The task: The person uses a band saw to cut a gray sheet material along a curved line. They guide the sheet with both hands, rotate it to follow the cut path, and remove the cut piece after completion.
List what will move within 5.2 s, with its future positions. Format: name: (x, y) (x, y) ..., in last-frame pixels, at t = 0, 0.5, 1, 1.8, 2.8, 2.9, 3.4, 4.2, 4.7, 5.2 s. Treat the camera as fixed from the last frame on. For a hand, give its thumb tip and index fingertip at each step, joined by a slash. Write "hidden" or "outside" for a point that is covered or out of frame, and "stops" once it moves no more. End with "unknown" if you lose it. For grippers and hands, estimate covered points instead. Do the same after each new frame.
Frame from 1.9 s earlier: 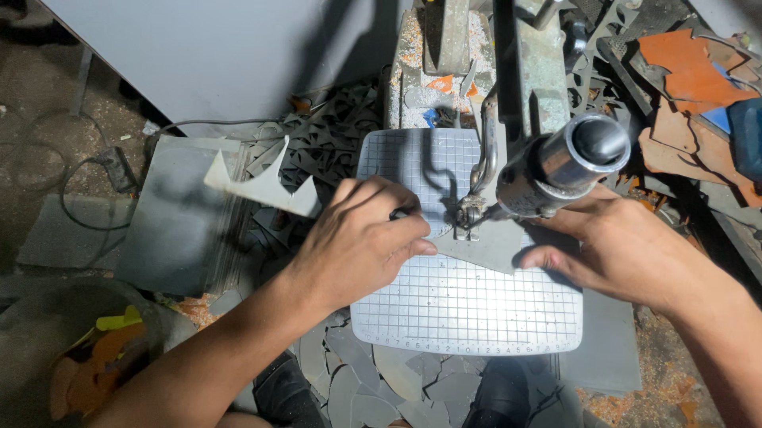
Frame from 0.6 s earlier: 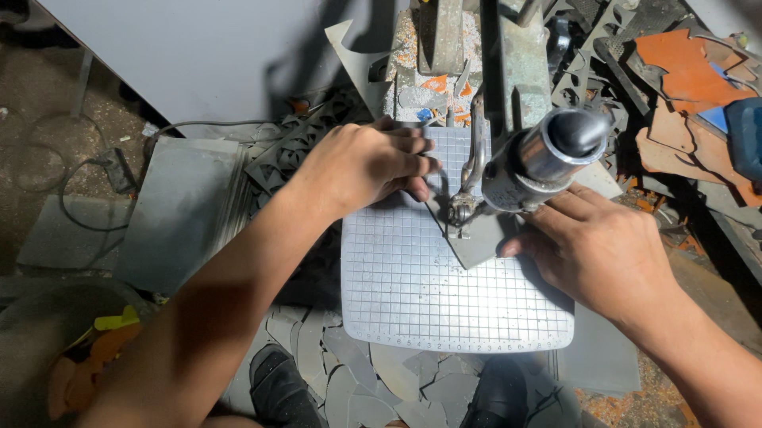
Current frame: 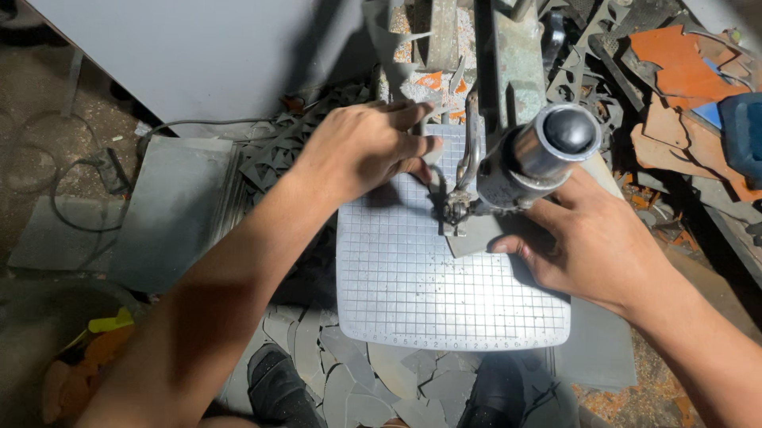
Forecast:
gray sheet piece with jagged strip: (479, 232) (478, 258) (468, 271) (464, 262) (463, 250) (463, 250) (463, 246) (472, 263) (472, 259) (469, 251)
left hand: (424, 156)/(427, 140) (443, 305)/(433, 250) (444, 311)/(422, 241) (435, 275)/(419, 211) (426, 241)/(419, 182) (426, 239)/(420, 182) (426, 230)/(425, 181) (469, 364)/(445, 308) (446, 345)/(439, 294) (440, 327)/(435, 277)
right hand: (504, 249)/(519, 212) (496, 328)/(513, 264) (474, 361)/(477, 305) (465, 312)/(476, 265) (477, 266)/(482, 226) (479, 263)/(483, 229) (479, 254)/(485, 237) (501, 356)/(487, 285) (484, 351)/(483, 281) (482, 339)/(482, 269)

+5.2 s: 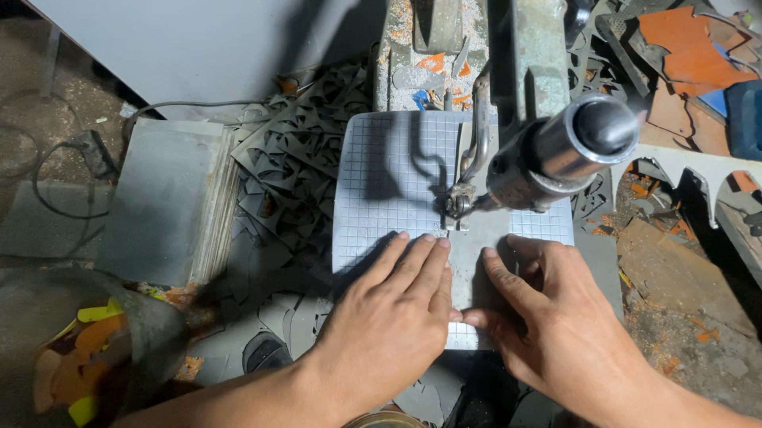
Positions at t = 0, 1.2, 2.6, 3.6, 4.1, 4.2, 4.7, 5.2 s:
gray sheet piece with jagged strip: (475, 235) (479, 236) (475, 230) (485, 224) (488, 233) (487, 234) (492, 224) (493, 220)
left hand: (445, 315)/(440, 263) (441, 293)/(435, 259) (433, 247)/(433, 222) (419, 213)/(424, 200) (472, 287)/(428, 210) (472, 288)/(427, 212) (472, 277)/(431, 189) (463, 265)/(436, 175)
right hand: (487, 326)/(488, 254) (480, 305)/(493, 251) (469, 269)/(492, 223) (494, 257)/(498, 207) (508, 269)/(498, 197) (506, 269)/(500, 195) (496, 265)/(497, 186) (484, 257)/(503, 182)

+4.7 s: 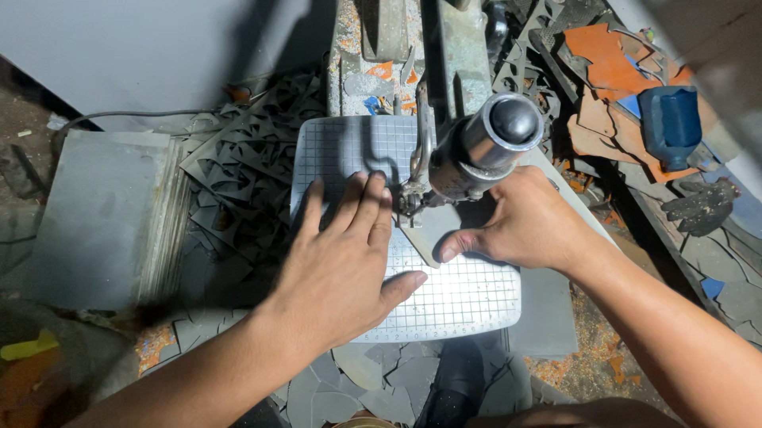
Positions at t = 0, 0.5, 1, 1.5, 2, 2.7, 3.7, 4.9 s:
gray sheet piece with jagged strip: (436, 224) (437, 220) (436, 226) (441, 229) (435, 234) (436, 231) (443, 220) (721, 91)
left hand: (419, 275)/(378, 192) (411, 264)/(383, 178) (405, 261)/(385, 168) (395, 255)/(393, 238) (359, 238)/(389, 222) (357, 224)/(380, 218) (363, 206)/(384, 203) (368, 213)/(359, 122)
right hand: (441, 262)/(440, 188) (430, 255)/(444, 184) (421, 259)/(451, 186) (411, 251)/(467, 189) (432, 265)/(453, 221) (426, 256)/(450, 208) (428, 237)/(443, 189) (548, 181)/(538, 185)

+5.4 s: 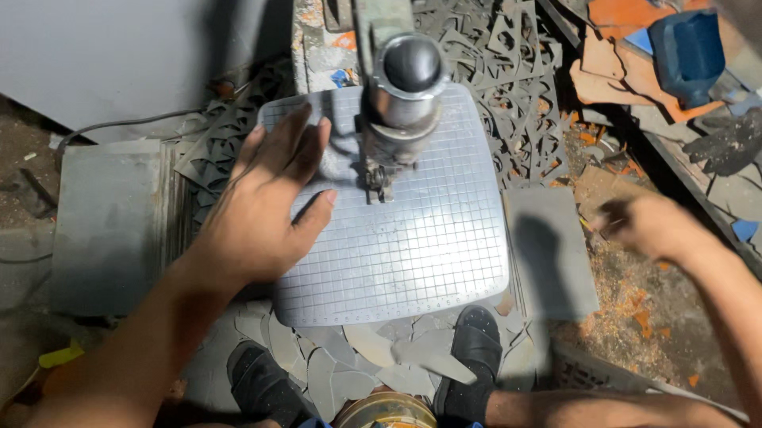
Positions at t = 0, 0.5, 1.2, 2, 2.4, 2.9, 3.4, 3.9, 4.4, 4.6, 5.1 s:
large rectangular gray sheet: (551, 252) (554, 260) (661, 204) (560, 337) (548, 352) outside (245, 366) (252, 350) (278, 345) (258, 346) (218, 312)
left hand: (328, 199)/(322, 118) (325, 203)/(321, 131) (321, 195)/(308, 126) (564, 394)/(537, 376) unknown
right hand: (608, 238)/(600, 226) (567, 256)/(580, 267) (611, 261)/(620, 263) (650, 320)/(657, 309) (681, 349)/(663, 313) (411, 368)/(388, 309) (438, 318)/(407, 264) (447, 318)/(416, 256) (476, 297)/(439, 249) (466, 305)/(438, 256) (422, 321)/(418, 253)

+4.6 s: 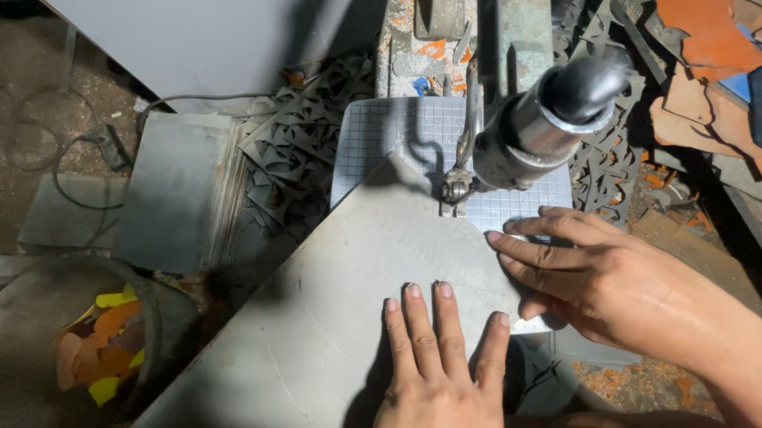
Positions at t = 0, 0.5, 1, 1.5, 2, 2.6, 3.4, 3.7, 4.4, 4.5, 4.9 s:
large rectangular gray sheet: (333, 315) (299, 276) (286, 236) (287, 178) (290, 161) (293, 170) (292, 161) (295, 151) (298, 145) stops
left hand: (491, 366)/(497, 316) (412, 353)/(450, 300) (408, 349)/(412, 249) (366, 291)/(388, 220) (365, 282)/(381, 210) (382, 276)/(388, 204) (384, 264)/(397, 216) (384, 257)/(397, 210) (388, 247)/(400, 199) (388, 247)/(400, 199) (391, 241)/(400, 196)
right hand: (534, 313)/(511, 258) (487, 322)/(494, 251) (469, 311)/(481, 167) (431, 303)/(474, 175) (421, 296)/(465, 193) (443, 287)/(472, 120) (440, 272)/(467, 110) (446, 267)/(462, 106) (449, 256)/(476, 98) (446, 254)/(481, 96) (450, 249)/(478, 87)

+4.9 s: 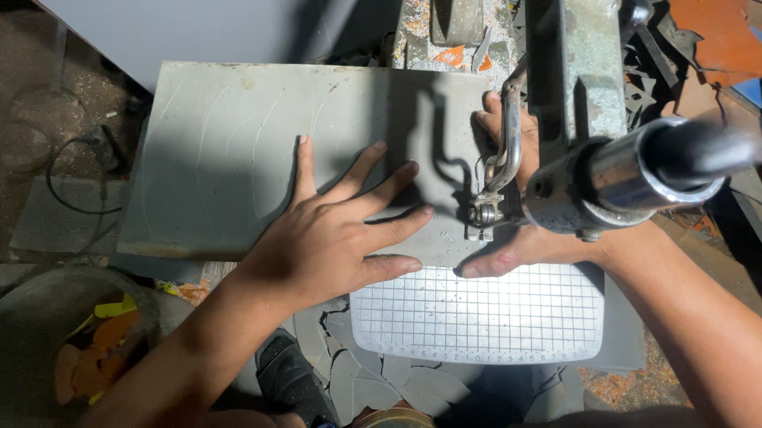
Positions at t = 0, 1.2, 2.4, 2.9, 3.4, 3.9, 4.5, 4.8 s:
large rectangular gray sheet: (312, 164) (285, 246) (307, 267) (316, 267) (307, 267) (304, 247) (446, 392) (448, 388)
left hand: (416, 274)/(423, 221) (439, 288)/(426, 226) (458, 285)/(442, 222) (462, 275)/(439, 211) (462, 260)/(435, 199) (463, 247)/(448, 189) (491, 287)/(470, 207) (485, 285)/(450, 208)
right hand: (476, 278)/(510, 104) (490, 266)/(497, 103) (505, 240)/(516, 203) (502, 230)/(514, 193) (514, 210)/(510, 186) (535, 201)/(514, 180) (544, 219)/(550, 186) (531, 384)/(575, 352)

